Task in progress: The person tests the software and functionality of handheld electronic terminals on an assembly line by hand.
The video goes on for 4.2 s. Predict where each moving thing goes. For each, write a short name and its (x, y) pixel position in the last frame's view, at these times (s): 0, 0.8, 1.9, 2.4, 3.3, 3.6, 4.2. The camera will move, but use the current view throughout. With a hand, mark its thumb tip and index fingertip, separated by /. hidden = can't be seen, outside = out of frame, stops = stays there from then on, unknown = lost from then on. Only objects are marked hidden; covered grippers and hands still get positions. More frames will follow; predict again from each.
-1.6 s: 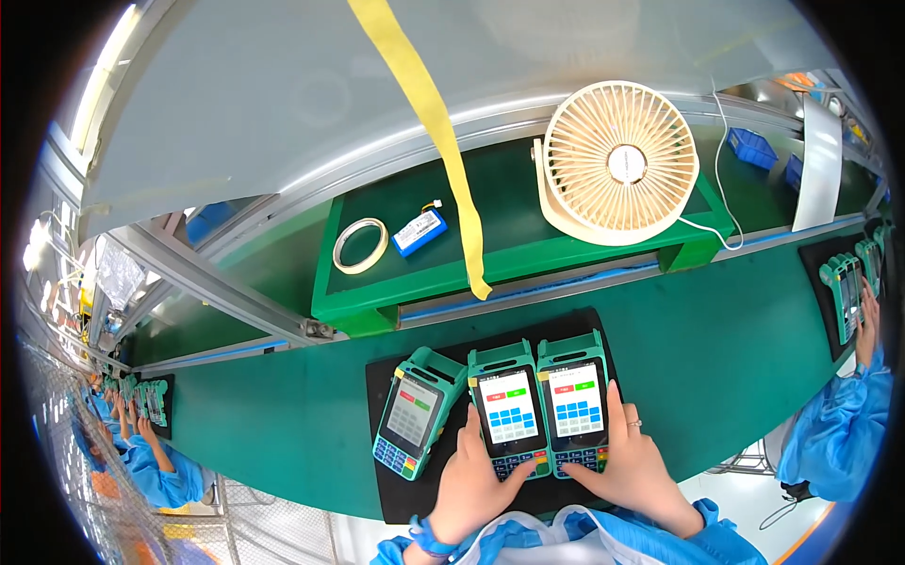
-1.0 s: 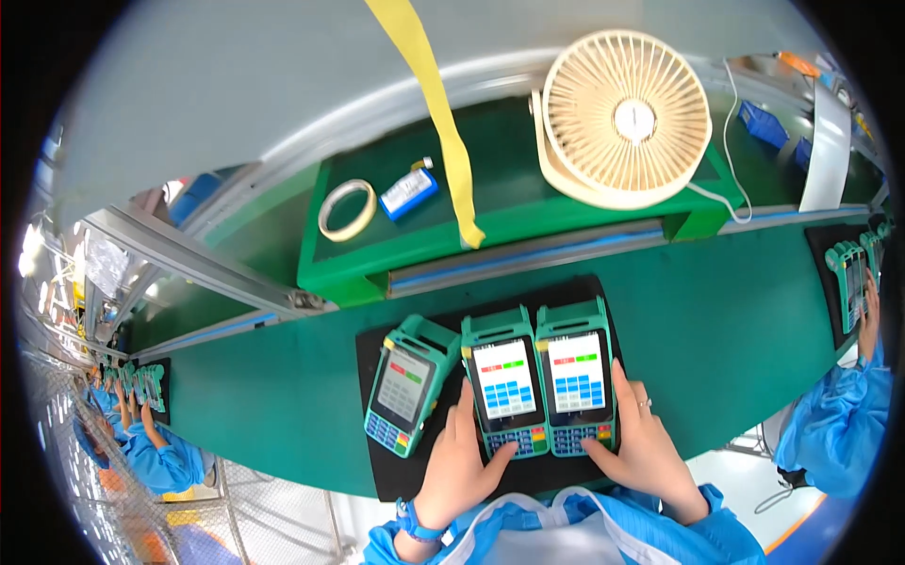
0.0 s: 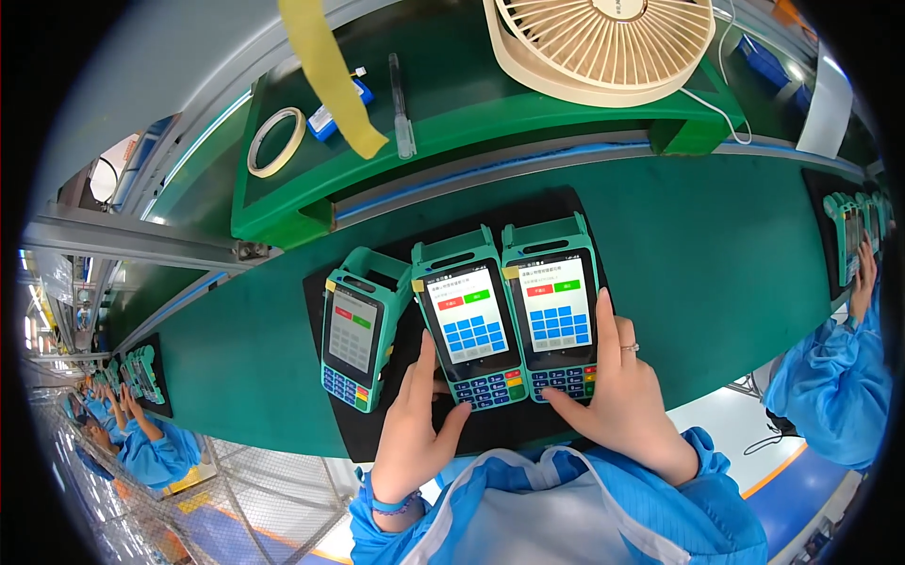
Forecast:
green handheld terminal: (359, 329) (359, 329) (402, 346) stops
left hand: (464, 411)/(427, 334) (492, 401)/(424, 335) (414, 404)/(370, 359) (408, 415)/(378, 368) (406, 428)/(375, 375) (417, 423)/(375, 372) (417, 425)/(373, 375)
right hand: (564, 397)/(614, 292) (556, 399)/(609, 296) (453, 443)/(443, 402) (456, 445)/(441, 409) (452, 458)/(445, 420) (454, 459)/(458, 424) (456, 461)/(438, 431)

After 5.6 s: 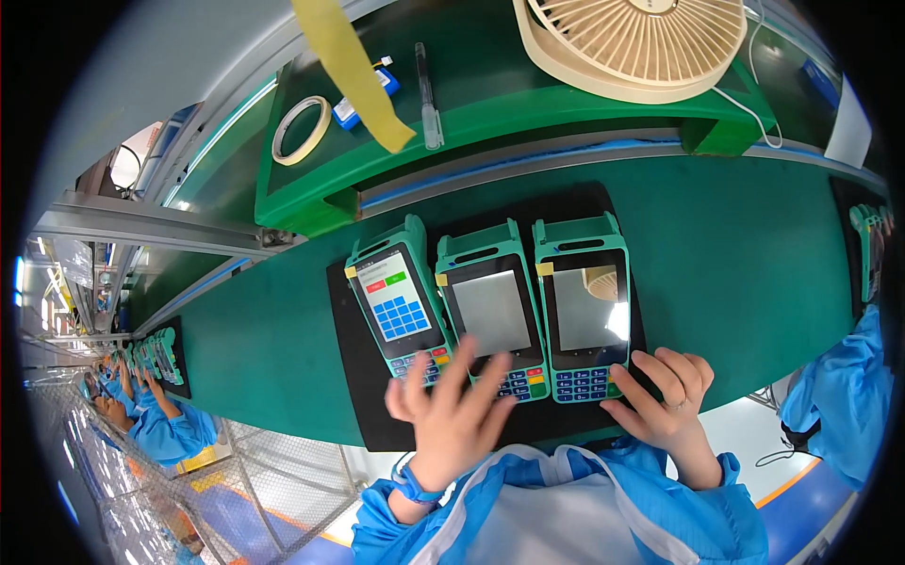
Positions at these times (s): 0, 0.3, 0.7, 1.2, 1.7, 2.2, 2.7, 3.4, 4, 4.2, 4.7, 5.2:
green handheld terminal: (396, 302) (396, 302) (396, 302) (396, 302) (396, 302) (385, 312) (566, 286) (801, 219) stops
green handheld terminal: (491, 311) (491, 311) (491, 311) (491, 311) (491, 311) (472, 318) (669, 285) (834, 228) stops
green handheld terminal: (585, 308) (585, 308) (585, 308) (585, 308) (585, 308) (566, 308) (742, 276) (852, 233) stops
black mat: (488, 318) (488, 318) (488, 318) (488, 318) (488, 318) (487, 324) (628, 309) (794, 247) stops
left hand: (501, 401)/(492, 363) (439, 383)/(421, 352) (447, 384)/(444, 362) (507, 395)/(502, 362) (431, 378)/(415, 343) (325, 346)/(318, 339) (439, 362)/(433, 332) (709, 280)/(698, 240) (612, 381)/(643, 331) (604, 386)/(632, 332) (423, 341)/(425, 318) (212, 356)/(203, 352)
right hand: (609, 400)/(615, 375) (610, 395)/(619, 367) (609, 398)/(617, 371) (596, 395)/(614, 354) (605, 391)/(624, 346) (725, 381)/(738, 354) (745, 436)/(759, 363) (721, 406)/(735, 366) (659, 350)/(665, 331) (568, 299)/(547, 275) (453, 263)/(432, 248) (353, 385)/(320, 364)

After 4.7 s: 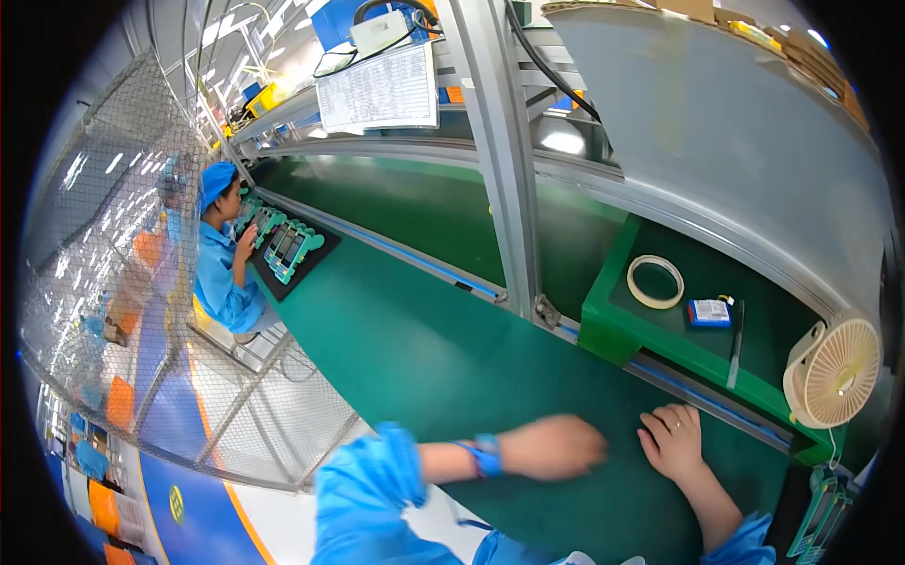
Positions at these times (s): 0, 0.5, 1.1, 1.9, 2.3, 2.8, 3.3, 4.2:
green handheld terminal: (279, 243) (279, 243) (279, 243) (300, 254) (317, 263) (375, 316) (489, 393) (553, 437)
green handheld terminal: (288, 249) (288, 249) (288, 249) (312, 263) (329, 274) (392, 332) (516, 412) (586, 460)
green handheld terminal: (300, 256) (300, 256) (300, 256) (296, 251) (347, 289) (412, 346) (555, 431) (621, 482)
black mat: (293, 257) (293, 257) (293, 257) (303, 259) (342, 288) (402, 345) (533, 431) (581, 458)
left hand: (577, 469)/(593, 455) (332, 291)/(327, 279) (300, 277)/(299, 257) (312, 275)/(318, 270) (367, 320)/(376, 315) (445, 392)/(443, 386) (558, 465)/(579, 441) (521, 413)/(493, 388)
right hand: (640, 435)/(642, 418) (498, 458)/(479, 419) (453, 431)/(437, 395) (436, 424)/(423, 386) (427, 413)/(418, 369) (459, 425)/(474, 393) (666, 487)/(691, 478) (736, 464)/(748, 456)

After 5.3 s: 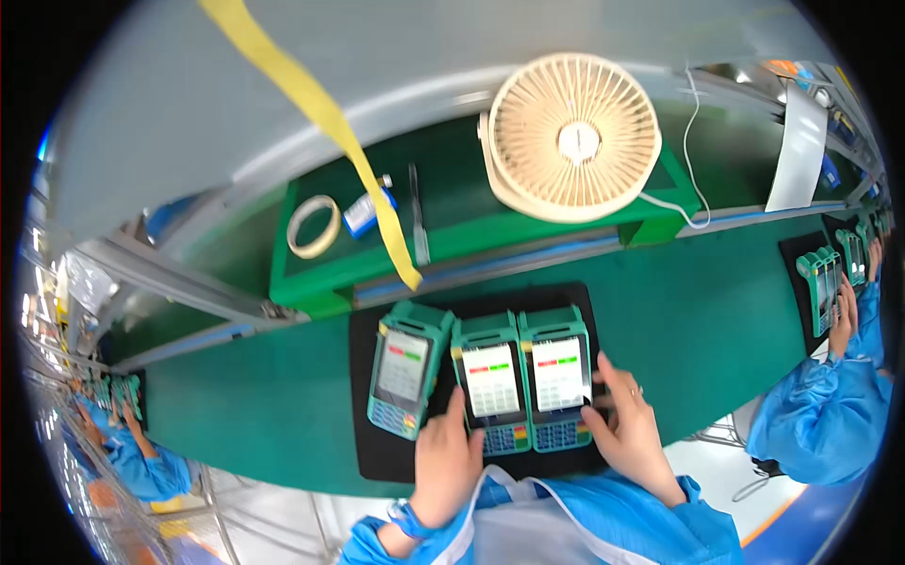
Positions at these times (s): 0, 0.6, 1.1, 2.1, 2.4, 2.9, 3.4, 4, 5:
left hand: (476, 437)/(454, 391) (485, 440)/(454, 381) (502, 434)/(450, 378) (497, 441)/(454, 381) (508, 437)/(452, 382) (474, 452)/(454, 388) (500, 446)/(453, 387) (478, 456)/(452, 390) (420, 438)/(351, 389)
right hand: (585, 417)/(598, 359) (580, 441)/(597, 367) (552, 441)/(599, 368) (562, 447)/(601, 379) (551, 447)/(601, 377) (581, 462)/(596, 388) (558, 457)/(598, 386) (567, 463)/(601, 389) (533, 459)/(532, 427)

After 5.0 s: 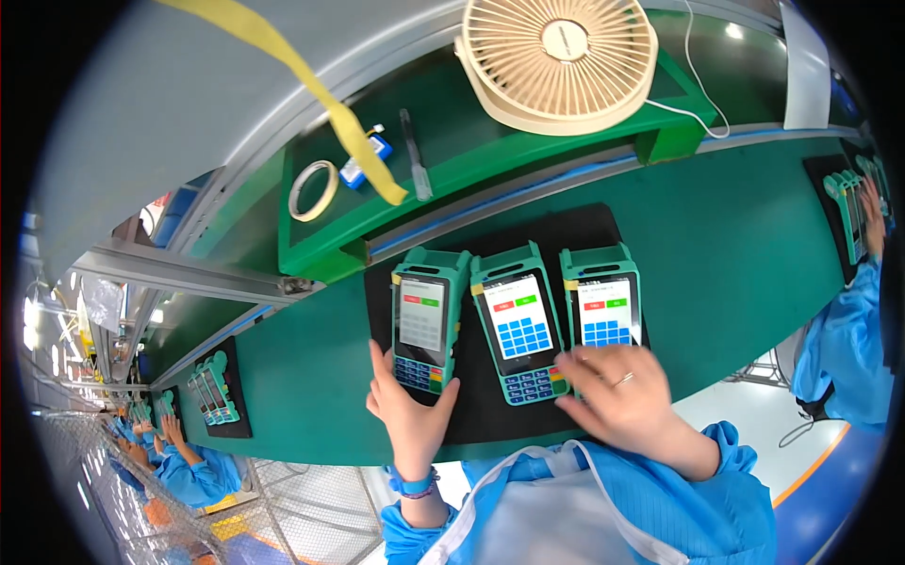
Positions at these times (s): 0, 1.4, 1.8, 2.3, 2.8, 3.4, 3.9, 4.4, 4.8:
green handheld terminal: (426, 321) (454, 337) stops
left hand: (454, 391)/(375, 348) (454, 408)/(431, 366) (464, 407)/(429, 363) (450, 416)/(432, 368) (459, 411)/(429, 365) (457, 420)/(431, 369) (466, 411)/(428, 364) (528, 402)/(552, 377) (514, 409)/(484, 369)
right hand: (574, 402)/(569, 364) (499, 424)/(489, 402) (500, 427)/(496, 400) (498, 428)/(492, 401) (505, 427)/(499, 396) (504, 434)/(497, 400) (515, 436)/(498, 411) (629, 403)/(634, 384) (633, 407)/(640, 366)

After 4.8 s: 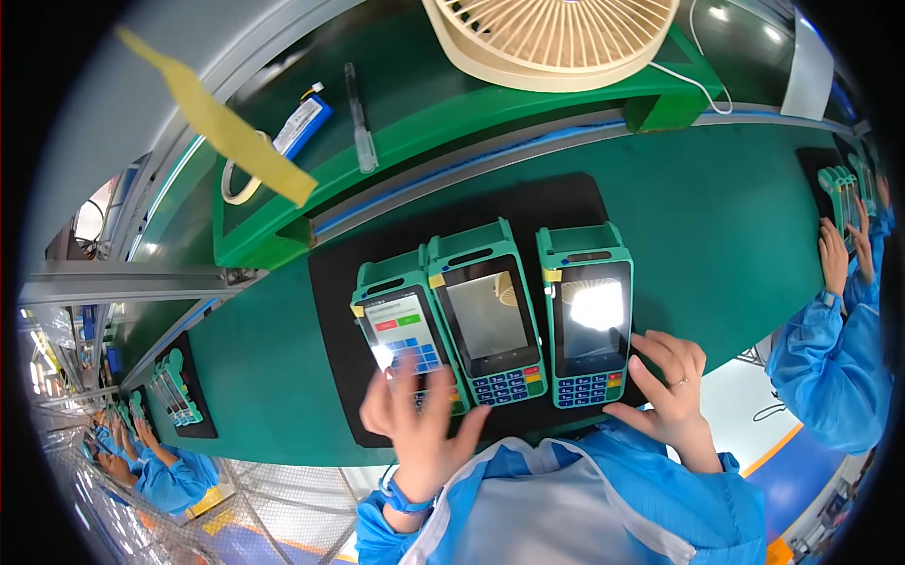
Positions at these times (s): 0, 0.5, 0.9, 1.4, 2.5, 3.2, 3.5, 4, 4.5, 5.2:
green handheld terminal: (163, 396) (163, 396) (163, 396) (163, 396) (163, 396) (164, 399) (185, 408) (205, 443) (254, 414) (316, 361)
green handheld terminal: (172, 392) (172, 392) (172, 392) (172, 392) (172, 392) (175, 392) (202, 393) (230, 425) (282, 398) (379, 346)
green handheld terminal: (183, 388) (183, 388) (183, 388) (183, 388) (183, 388) (186, 381) (221, 372) (261, 403) (318, 378) (451, 327)
black mat: (184, 388) (184, 388) (184, 388) (184, 388) (184, 388) (186, 389) (212, 392) (243, 421) (300, 398) (380, 352)
left hand: (481, 408)/(445, 370) (467, 405)/(407, 363) (467, 402)/(459, 383) (521, 393)/(505, 353) (282, 388)/(269, 375) (218, 389)/(216, 377) (274, 369)/(272, 353) (337, 401)/(335, 380) (224, 413)/(226, 419) (299, 356)/(270, 360)
right hand: (611, 404)/(622, 365) (606, 395)/(614, 334) (599, 395)/(620, 325) (593, 391)/(610, 338) (679, 246)/(688, 199) (642, 216)/(650, 169) (636, 222)/(646, 172) (636, 219)/(646, 168) (643, 217)/(649, 172) (774, 255)/(793, 229)

